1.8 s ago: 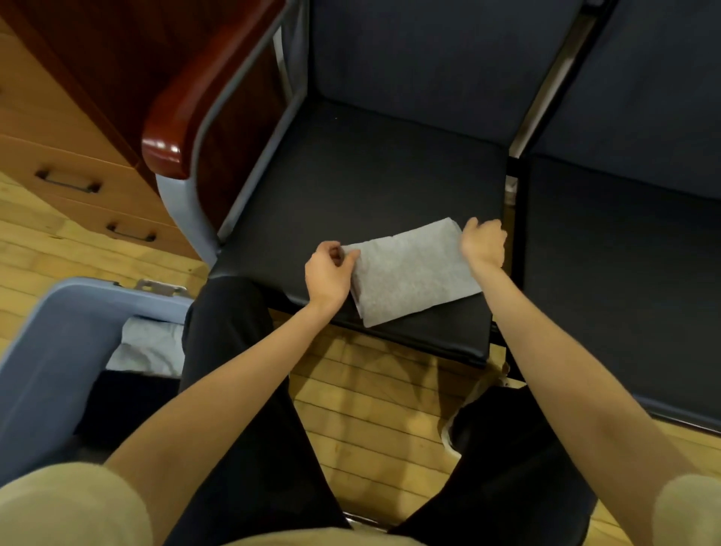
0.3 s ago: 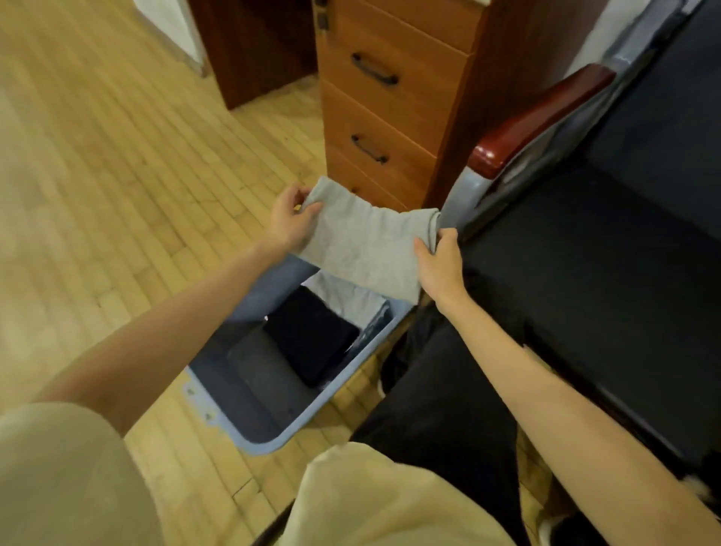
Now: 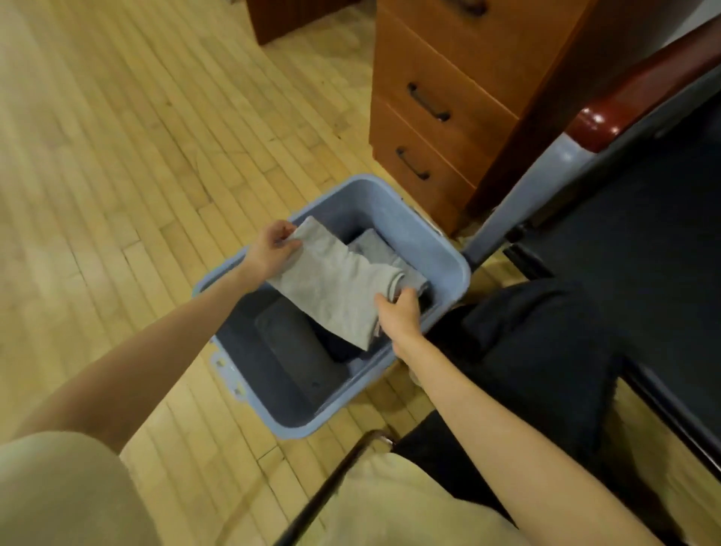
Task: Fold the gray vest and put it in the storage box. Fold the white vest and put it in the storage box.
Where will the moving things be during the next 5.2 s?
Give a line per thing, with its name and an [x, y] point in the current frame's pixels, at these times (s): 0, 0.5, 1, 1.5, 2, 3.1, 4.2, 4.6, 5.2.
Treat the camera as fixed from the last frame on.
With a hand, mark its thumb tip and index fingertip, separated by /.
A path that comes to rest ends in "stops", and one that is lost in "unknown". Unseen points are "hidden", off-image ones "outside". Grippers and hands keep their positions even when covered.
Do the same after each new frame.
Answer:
gray vest: [335, 281] [290, 342] [294, 335] [302, 350] [302, 350] hidden hidden hidden hidden
left hand: [298, 242]/[296, 236] [274, 305]/[277, 301] [267, 308]/[268, 301] [317, 285]/[311, 254] [616, 171]/[625, 113] outside unknown
right hand: [381, 295]/[395, 290] [310, 372]/[320, 369] [315, 374]/[324, 370] [361, 296]/[383, 258] [694, 215]/outside outside unknown

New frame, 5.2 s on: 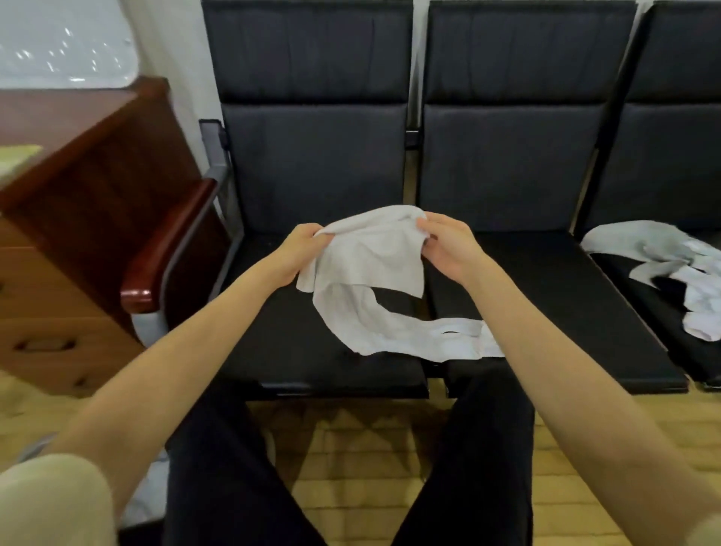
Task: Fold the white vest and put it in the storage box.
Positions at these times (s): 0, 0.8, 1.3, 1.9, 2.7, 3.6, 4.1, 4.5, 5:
white vest: [366, 281] [374, 339] [373, 327] [380, 326] [356, 336] [361, 298] [322, 210] [323, 113] [335, 296]
left hand: [333, 236]/[334, 248] [395, 319]/[393, 297] [472, 330]/[487, 327] [412, 278]/[401, 290] [350, 298]/[352, 294] [308, 206]/[309, 204] outside outside [257, 197]/[259, 206]
right hand: [416, 222]/[411, 217] [490, 345]/[493, 345] [492, 346]/[490, 341] [480, 331]/[475, 328] [433, 344]/[431, 339] [444, 229]/[443, 233] outside outside [406, 206]/[405, 215]

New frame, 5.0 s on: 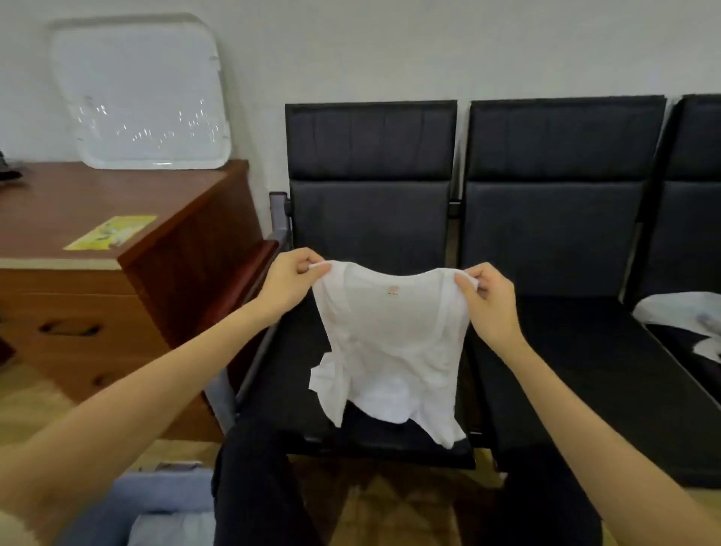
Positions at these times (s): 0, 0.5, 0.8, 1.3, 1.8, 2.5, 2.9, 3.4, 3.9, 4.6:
white vest: [391, 355] [389, 354] [387, 326] [390, 364] [390, 357] [388, 359] [381, 345] [384, 348] [379, 341] [375, 359]
left hand: [327, 264]/[328, 271] [344, 275]/[346, 279] [347, 239]/[347, 242] [342, 310]/[341, 308] [342, 354]/[332, 355] [333, 344]/[323, 354] [302, 299]/[299, 295] [316, 350]/[302, 349] [311, 338]/[315, 344] [300, 341]/[292, 344]
right hand: [458, 276]/[457, 284] [439, 285]/[436, 289] [422, 248]/[420, 253] [426, 317]/[430, 312] [439, 352]/[451, 352] [444, 345]/[446, 351] [459, 304]/[460, 306] [440, 360]/[457, 353] [429, 355]/[433, 362] [451, 352]/[462, 353]

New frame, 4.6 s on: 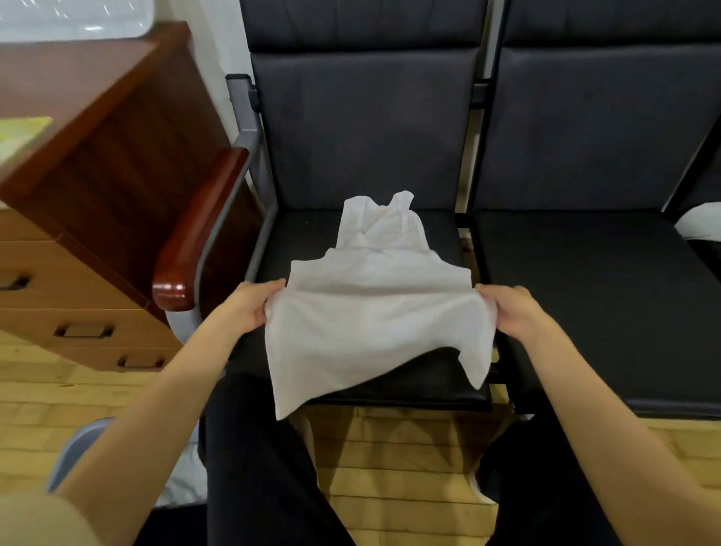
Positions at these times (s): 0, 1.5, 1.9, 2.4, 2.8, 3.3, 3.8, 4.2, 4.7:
white vest: [380, 298] [378, 337] [380, 320] [375, 322] [374, 322] [379, 312] [378, 293] [377, 301] [376, 331]
left hand: [289, 284]/[279, 286] [251, 366]/[250, 370] [302, 328]/[294, 307] [340, 287]/[336, 264] [337, 264]/[332, 246] [360, 199]/[357, 190] [343, 155]/[342, 155] [339, 163]/[335, 164] [338, 304]/[332, 301]
right hand: [475, 292]/[486, 290] [491, 395]/[488, 404] [442, 349]/[461, 319] [406, 285]/[413, 263] [405, 263]/[412, 245] [407, 200]/[405, 186] [417, 162]/[415, 152] [421, 168]/[416, 163] [417, 303]/[415, 295]

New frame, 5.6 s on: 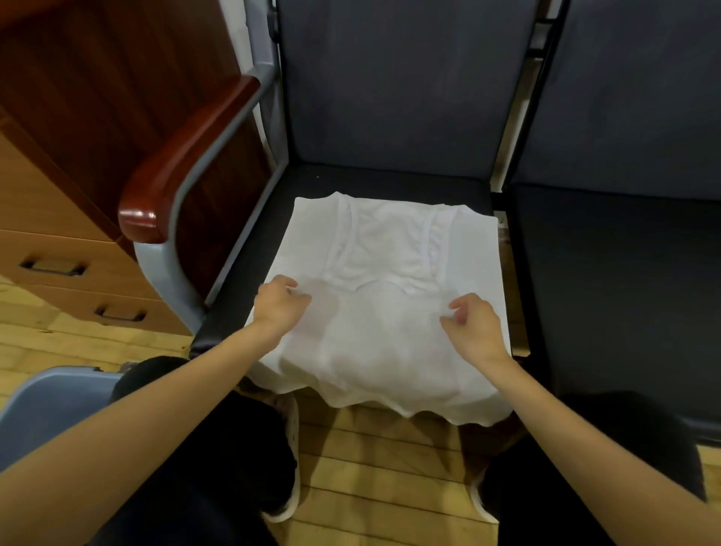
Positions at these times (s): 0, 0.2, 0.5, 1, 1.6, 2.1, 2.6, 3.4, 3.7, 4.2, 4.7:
white vest: [386, 304] [386, 304] [386, 304] [383, 315] [383, 353] [388, 303] [384, 264] [383, 258] [387, 258] [420, 299] [405, 304]
left hand: [305, 295]/[294, 282] [274, 336]/[250, 333] [260, 352]/[233, 364] [267, 366]/[248, 370] [222, 350]/[212, 363] [236, 240]/[242, 235] [287, 194]/[287, 192] [465, 307]/[465, 283] [497, 327]/[495, 322] [466, 403]/[472, 401] [414, 372]/[429, 367]
right hand: [443, 315]/[451, 304] [468, 367]/[491, 356] [476, 383]/[531, 389] [467, 428]/[492, 416] [540, 436]/[560, 419] [572, 250]/[558, 255] [496, 221]/[491, 220] [474, 233]/[483, 209] [471, 231]/[485, 224] [522, 309]/[537, 308] [516, 266]/[514, 266]

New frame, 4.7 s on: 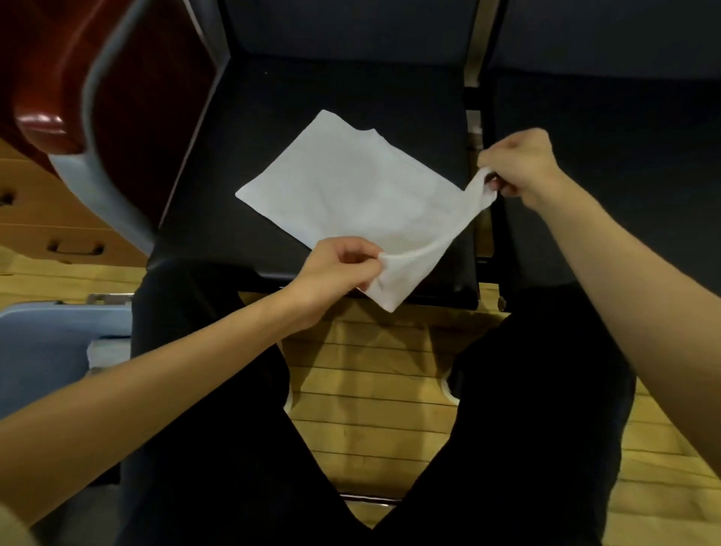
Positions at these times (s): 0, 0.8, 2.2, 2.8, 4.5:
white vest: [360, 205] [340, 190] [363, 244] [360, 242] outside
left hand: [374, 273]/[387, 268] [365, 253]/[361, 245] [280, 250]/[284, 250] [294, 262]/[291, 290] outside
right hand: [482, 160]/[481, 160] [430, 185]/[455, 165] [385, 145]/[393, 139] [369, 186]/[404, 180] outside

